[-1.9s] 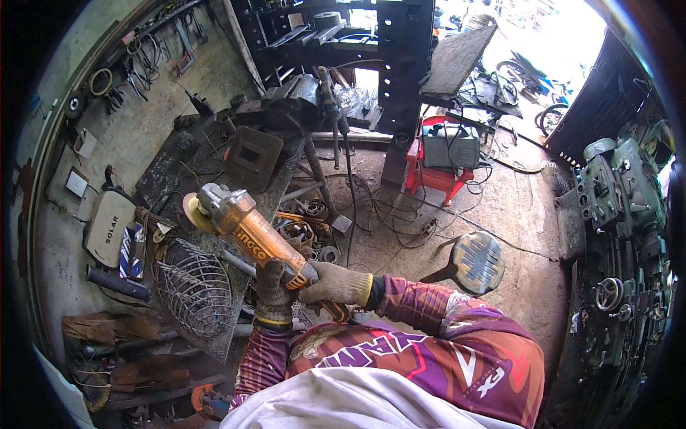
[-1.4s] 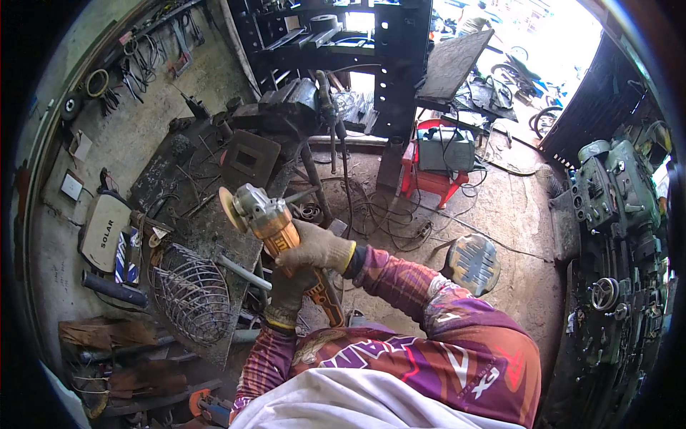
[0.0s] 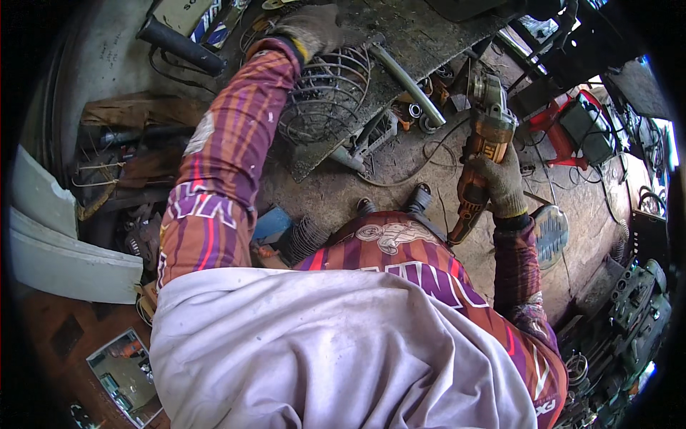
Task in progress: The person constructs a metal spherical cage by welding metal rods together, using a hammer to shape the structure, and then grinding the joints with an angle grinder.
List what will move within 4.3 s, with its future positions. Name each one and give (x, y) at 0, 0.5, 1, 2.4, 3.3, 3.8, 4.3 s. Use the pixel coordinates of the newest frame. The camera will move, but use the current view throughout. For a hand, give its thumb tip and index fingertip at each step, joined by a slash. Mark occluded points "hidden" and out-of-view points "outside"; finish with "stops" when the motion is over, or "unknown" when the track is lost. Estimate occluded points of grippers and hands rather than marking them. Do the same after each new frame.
orange angle grinder: (485, 150) (474, 143) (457, 154) (424, 184) (408, 194) (403, 193) (401, 193)
rounded metal rod cage: (320, 88) (288, 69) (282, 85) hidden hidden hidden hidden
left hand: (359, 35)/(331, 13) (237, 41)/(230, 40) (238, 30)/(231, 35) unknown
right hand: (473, 160)/(482, 133) (461, 165)/(464, 127) (446, 180)/(447, 140) (427, 211)/(428, 168) (401, 221)/(410, 174) (399, 220)/(406, 175) (398, 221)/(401, 174)

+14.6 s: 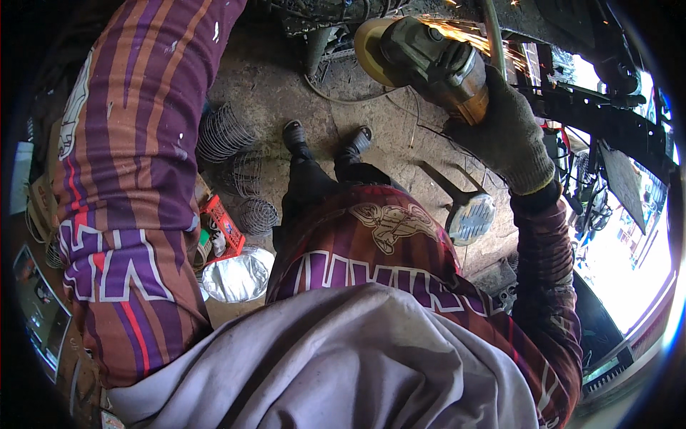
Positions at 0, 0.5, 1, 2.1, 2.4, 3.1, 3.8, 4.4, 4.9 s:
orange angle grinder: (459, 90) (462, 87) (457, 86) (463, 82) (459, 82) (513, 150) (551, 112) (545, 77) (513, 27)
right hand: (453, 123)/(470, 71) (457, 118)/(472, 69) (451, 118)/(467, 67) (461, 113)/(474, 63) (453, 115)/(471, 67) (494, 163)/(507, 132) (567, 106)/(559, 91) (575, 76)/(552, 54) (510, 11)/(505, 6)

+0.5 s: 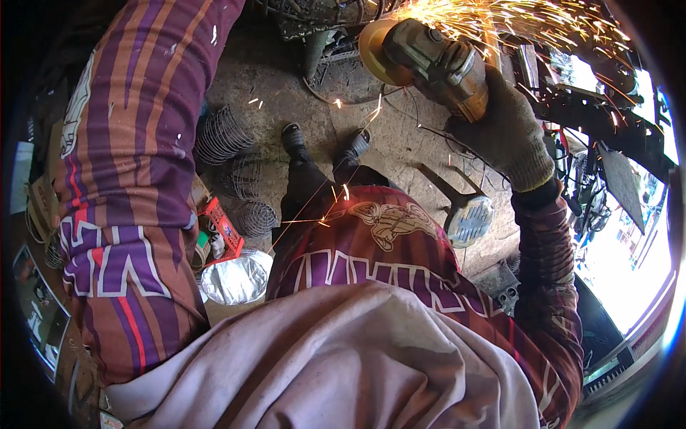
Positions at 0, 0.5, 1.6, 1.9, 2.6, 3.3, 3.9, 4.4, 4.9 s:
orange angle grinder: (459, 89) (454, 88) (460, 84) (456, 84) (511, 151) (549, 113) (543, 78) (511, 28) (517, 8)
right hand: (454, 119)/(469, 71) (448, 120)/(464, 69) (458, 115)/(471, 64) (450, 117)/(468, 69) (491, 165)/(504, 133) (565, 107)/(557, 92) (573, 76)/(549, 55) (507, 13)/(502, 8) (507, 0)/(513, 4)

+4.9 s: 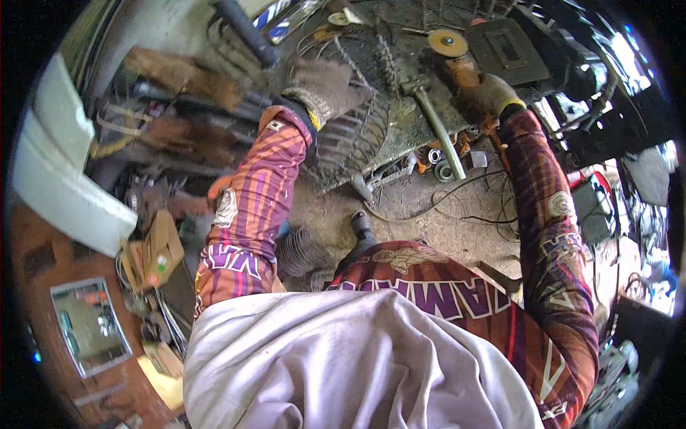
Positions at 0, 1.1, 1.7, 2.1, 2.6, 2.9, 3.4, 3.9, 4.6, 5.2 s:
rounded metal rod cage: (343, 129) (321, 101) (331, 136) (343, 166) (334, 162) (337, 159) (357, 152) (372, 153) (368, 144) (370, 154)
metal-handled hammer: (434, 120) (434, 120) (431, 115) (429, 110) (427, 105) (426, 104) (481, 110) (434, 176) (483, 180) (559, 225)
left hand: (368, 89)/(350, 66) (279, 116)/(262, 97) (256, 148)/(270, 129) (319, 152)/(296, 110) (302, 147)/(284, 147) (303, 135)/(283, 139) (334, 117)/(308, 122) (369, 130)/(337, 130) (365, 128)/(325, 138) (369, 142)/(325, 156)
right hand: (459, 93)/(472, 89) (465, 163)/(426, 122) (488, 155)/(425, 112) (466, 139)/(412, 107) (429, 118)/(450, 100) (431, 126)/(442, 113) (461, 144)/(464, 116) (429, 205)/(440, 162) (461, 208)/(472, 181) (507, 227)/(510, 188)

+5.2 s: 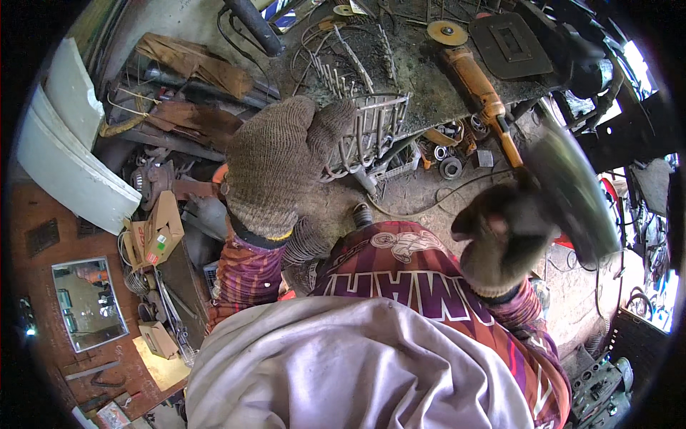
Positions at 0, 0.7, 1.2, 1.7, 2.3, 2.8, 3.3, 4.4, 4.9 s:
rounded metal rod cage: (358, 134) (362, 145) (358, 142) (365, 136) (359, 110) (356, 112) (356, 117) (382, 94) (383, 123)
metal-handled hammer: (552, 204) (442, 166) (434, 176) (543, 231) (422, 155) (439, 163) (427, 179) (462, 155) (492, 132)
left hand: (348, 115)/(306, 129) (341, 129)/(302, 139) (338, 121)/(299, 126) (342, 119)/(309, 124) (331, 105)/(297, 109) (317, 97)/(289, 103) (302, 107)/(281, 110) (363, 84)/(322, 84) (342, 97)/(314, 94)
right hand: (492, 205)/(499, 167) (423, 199)/(437, 164) (418, 202)/(432, 180) (428, 188)/(444, 164) (412, 178)/(427, 156) (420, 186)/(435, 159) (404, 199)/(419, 162) (439, 179)/(443, 145) (452, 158)/(470, 126)

